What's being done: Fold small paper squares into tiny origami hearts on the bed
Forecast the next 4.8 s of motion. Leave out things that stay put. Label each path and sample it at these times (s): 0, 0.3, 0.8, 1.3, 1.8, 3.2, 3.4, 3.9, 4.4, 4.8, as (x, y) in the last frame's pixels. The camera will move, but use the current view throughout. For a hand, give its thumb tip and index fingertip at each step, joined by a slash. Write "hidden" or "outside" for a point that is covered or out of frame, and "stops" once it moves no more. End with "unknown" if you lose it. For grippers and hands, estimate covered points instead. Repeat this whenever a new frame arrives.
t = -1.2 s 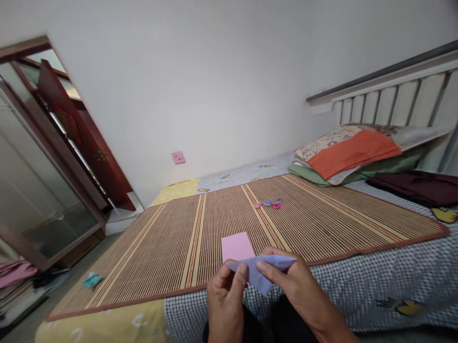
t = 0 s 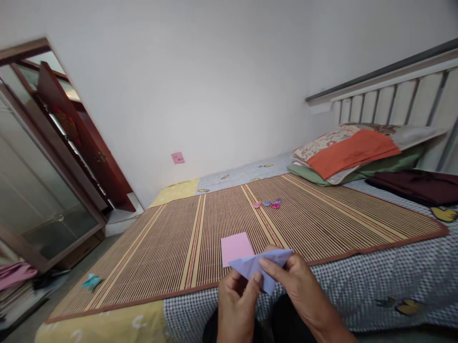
lavender origami paper: (263, 267) (264, 269) (261, 268) (258, 266) (265, 271) (250, 265) (250, 265) (258, 261) stops
left hand: (258, 268)/(261, 271) (243, 264)/(251, 289) (267, 273)/(268, 286) (263, 269)/(264, 281) (252, 266)/(259, 296) (251, 260)/(252, 270) (251, 261)/(252, 271) (239, 264)/(239, 266) (249, 264)/(248, 266) (240, 259)/(238, 278)
right hand: (256, 259)/(259, 271) (258, 258)/(258, 266) (258, 255)/(259, 267) (261, 255)/(258, 262) (258, 258)/(258, 266) (252, 276)/(247, 278) (252, 274)/(245, 274) (258, 263)/(256, 273) (257, 262)/(257, 272) (259, 265)/(259, 276)

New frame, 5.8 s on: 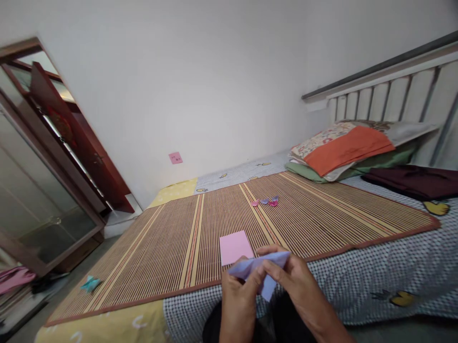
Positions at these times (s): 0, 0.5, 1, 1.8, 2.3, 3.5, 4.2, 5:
lavender origami paper: (260, 268) (275, 280) (273, 265) (243, 208) (240, 207) (240, 210) (240, 211) (245, 202)
left hand: (263, 262)/(260, 275) (258, 262)/(265, 291) (279, 269)/(280, 282) (247, 207)/(248, 213) (243, 207)/(244, 211) (240, 210)/(241, 213) (241, 210)/(242, 212) (244, 205)/(237, 199)
right hand: (259, 262)/(256, 260) (272, 260)/(274, 272) (274, 247)/(276, 257) (243, 204)/(244, 212) (263, 189)/(263, 193) (245, 208)/(245, 212) (247, 211)/(246, 213) (248, 199)/(245, 202)

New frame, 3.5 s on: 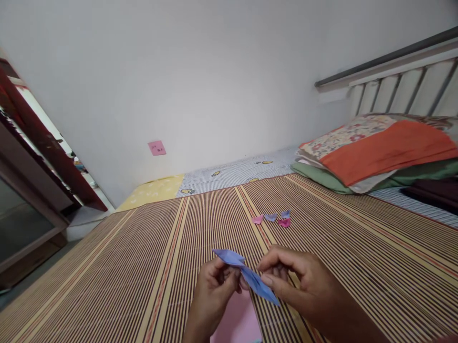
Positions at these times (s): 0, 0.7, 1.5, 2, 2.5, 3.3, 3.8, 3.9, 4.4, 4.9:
lavender origami paper: (245, 272) (245, 273) (256, 253) (232, 257) (243, 259) (250, 269) (253, 269) (253, 272) (242, 261) (250, 256)
left hand: (245, 268)/(246, 274) (247, 270)/(250, 276) (256, 262)/(238, 235) (248, 259)/(244, 258) (246, 264)/(242, 250) (240, 264)/(238, 251) (232, 263)/(236, 262) (229, 258)/(229, 254) (229, 251)/(225, 257) (237, 253)/(228, 260)
right hand: (260, 275)/(258, 282) (261, 276)/(259, 284) (266, 251)/(257, 254) (252, 262)/(243, 261) (259, 262)/(250, 266) (267, 258)/(251, 253) (275, 260)/(254, 260) (273, 262)/(251, 264) (266, 249)/(264, 250) (262, 252)/(264, 258)

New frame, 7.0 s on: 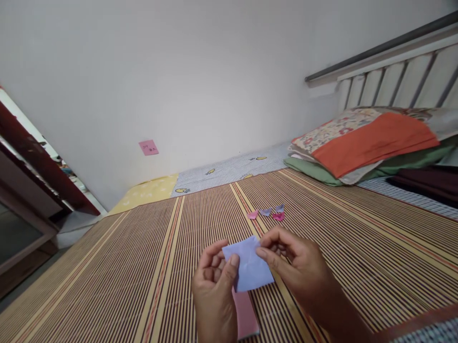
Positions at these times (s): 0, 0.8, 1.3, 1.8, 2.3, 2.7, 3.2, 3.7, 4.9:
lavender origami paper: (248, 264) (238, 250) (242, 250) (245, 252) (252, 258) (256, 265) (261, 270) (262, 280) (249, 279)
left hand: (236, 253)/(225, 246) (230, 249)/(225, 245) (231, 250)/(227, 246) (233, 249)/(236, 240) (246, 252)/(251, 245) (249, 255)/(260, 250) (248, 260)/(260, 278) (253, 266)/(262, 280) (235, 256)/(239, 279)
right hand: (259, 246)/(263, 256) (261, 247)/(266, 252) (261, 248)/(265, 251) (258, 250)/(252, 256) (257, 249)/(256, 260) (256, 250)/(257, 259) (254, 251)/(255, 261) (254, 258)/(254, 265) (244, 269)/(256, 275)

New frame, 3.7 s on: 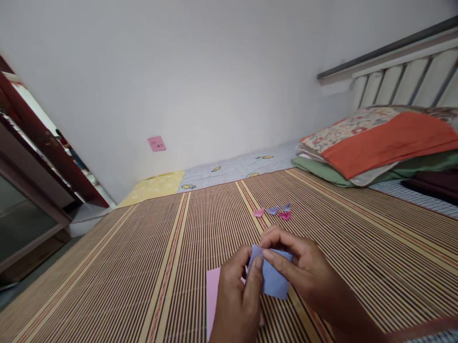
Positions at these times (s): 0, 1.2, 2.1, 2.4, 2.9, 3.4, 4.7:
lavender origami paper: (270, 272) (257, 271) (257, 271) (254, 274) (256, 272) (258, 272) (242, 260)
left hand: (262, 258)/(270, 272) (244, 248)/(247, 270) (244, 250)/(249, 268) (240, 249)/(246, 259) (243, 251)/(251, 263) (247, 252)/(248, 270) (234, 241)/(234, 251)
right hand: (263, 251)/(262, 257) (253, 261)/(264, 267) (254, 258)/(275, 273) (249, 265)/(265, 278) (252, 259)/(277, 274) (256, 255)/(278, 276) (245, 271)/(266, 286)

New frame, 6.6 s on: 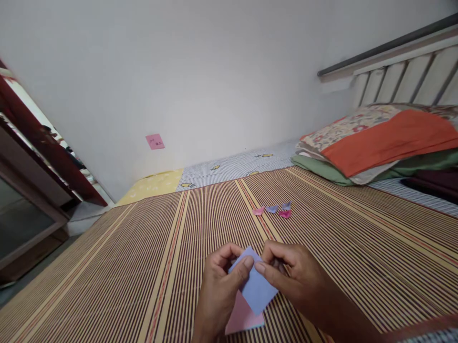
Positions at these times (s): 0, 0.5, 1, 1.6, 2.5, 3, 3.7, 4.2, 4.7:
lavender origami paper: (255, 280) (265, 277) (265, 273) (268, 251) (267, 256) (262, 263) (262, 262) (265, 262) (270, 275)
left hand: (255, 258)/(249, 269) (266, 276)/(251, 251) (259, 257)/(256, 267) (271, 260)/(273, 279) (257, 252)/(242, 250) (245, 249)/(243, 259) (246, 248)/(238, 243) (249, 249)/(244, 249) (266, 260)/(267, 266)
right hand: (255, 260)/(271, 279) (265, 245)/(280, 270) (266, 241)/(275, 264) (279, 230)/(280, 247) (279, 234)/(277, 248) (274, 239)/(271, 252) (269, 238)/(272, 256) (268, 238)/(273, 255) (265, 244)/(271, 261)

